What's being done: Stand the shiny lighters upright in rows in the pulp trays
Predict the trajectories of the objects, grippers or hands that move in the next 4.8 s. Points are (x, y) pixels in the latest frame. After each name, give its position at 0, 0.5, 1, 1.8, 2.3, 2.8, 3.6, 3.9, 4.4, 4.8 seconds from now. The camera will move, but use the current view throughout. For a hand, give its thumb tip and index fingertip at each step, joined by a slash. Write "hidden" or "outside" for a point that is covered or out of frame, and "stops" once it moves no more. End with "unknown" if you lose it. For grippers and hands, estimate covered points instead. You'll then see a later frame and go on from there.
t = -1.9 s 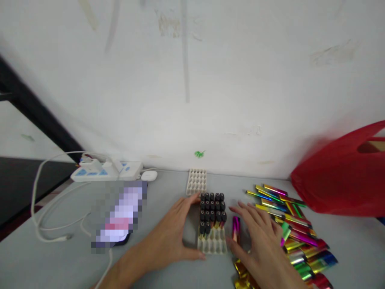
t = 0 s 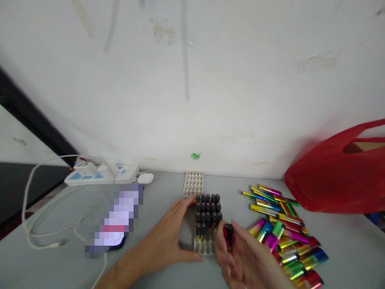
pink and gold lighter: (229, 237) (225, 240) (221, 251) (230, 241) stops
right hand: (232, 218)/(223, 247) (225, 225)/(220, 254) (224, 227)/(214, 256) (227, 222)/(231, 255) (224, 223)/(229, 254) (219, 228)/(225, 256) (219, 228)/(227, 258) (217, 226)/(228, 256) (220, 227)/(228, 255) (224, 219)/(224, 257)

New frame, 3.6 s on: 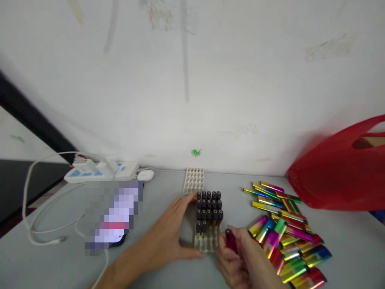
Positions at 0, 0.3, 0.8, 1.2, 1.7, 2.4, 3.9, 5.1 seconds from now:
pink and gold lighter: (230, 240) (229, 238) (231, 240) (229, 242) (231, 239) (231, 240) (213, 234) (210, 227)
right hand: (220, 227)/(228, 256) (218, 225)/(229, 255) (221, 225)/(228, 253) (224, 218)/(225, 256) (222, 221)/(231, 255) (221, 224)/(231, 255) (209, 237)/(211, 229) (221, 269)/(226, 262)

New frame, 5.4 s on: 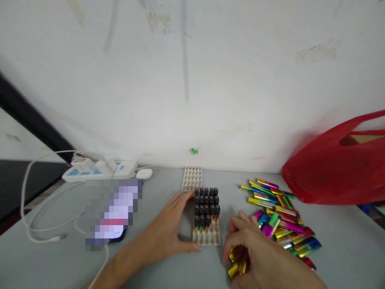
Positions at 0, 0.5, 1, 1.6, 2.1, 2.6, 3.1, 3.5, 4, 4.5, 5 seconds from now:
silver and gold lighter: (239, 267) (230, 265) (226, 220) (238, 226) (230, 229) (225, 231) (225, 239) (226, 232) stops
right hand: outside/(228, 271) outside/(222, 266) (232, 215)/(222, 208) (239, 233)/(234, 246) (229, 213)/(228, 248) (225, 214)/(221, 241) (227, 215)/(220, 244) (222, 216)/(226, 250) (217, 222)/(227, 247) (221, 213)/(223, 250) (219, 218)/(227, 250)

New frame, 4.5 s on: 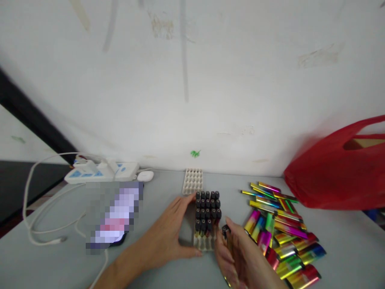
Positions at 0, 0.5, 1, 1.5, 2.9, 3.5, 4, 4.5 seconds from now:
silver and gold lighter: (227, 238) (229, 238) (229, 237) (229, 236) (230, 234) (232, 231) (233, 229) (237, 225)

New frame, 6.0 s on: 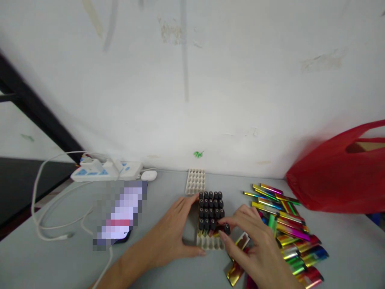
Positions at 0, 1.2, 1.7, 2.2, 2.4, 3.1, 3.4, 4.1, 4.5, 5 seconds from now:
silver and gold lighter: (225, 229) (221, 225) (218, 225) stops
red and gold lighter: (238, 270) (238, 270) (239, 264) (231, 260) (228, 262) (243, 228) (239, 228) (236, 230) (234, 230) (243, 230)
right hand: (223, 230)/(218, 228) (221, 228)/(218, 220) (232, 280)/(230, 262) (218, 280)/(225, 263) (224, 240)/(234, 246) (239, 225)/(236, 226) (233, 229)/(229, 233) (239, 210)/(231, 237) (236, 213)/(229, 238) (236, 211)/(240, 247)

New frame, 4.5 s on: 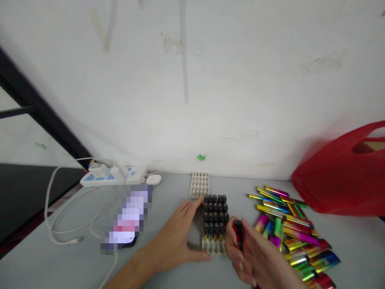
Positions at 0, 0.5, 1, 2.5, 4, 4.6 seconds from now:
red and gold lighter: (239, 235) (247, 235) (242, 238) (242, 239) (238, 230) (232, 230)
right hand: (241, 217)/(235, 243) (241, 215)/(247, 252) (235, 220)/(242, 252) (235, 220)/(239, 252) (241, 214)/(232, 220) (235, 226)/(230, 225)

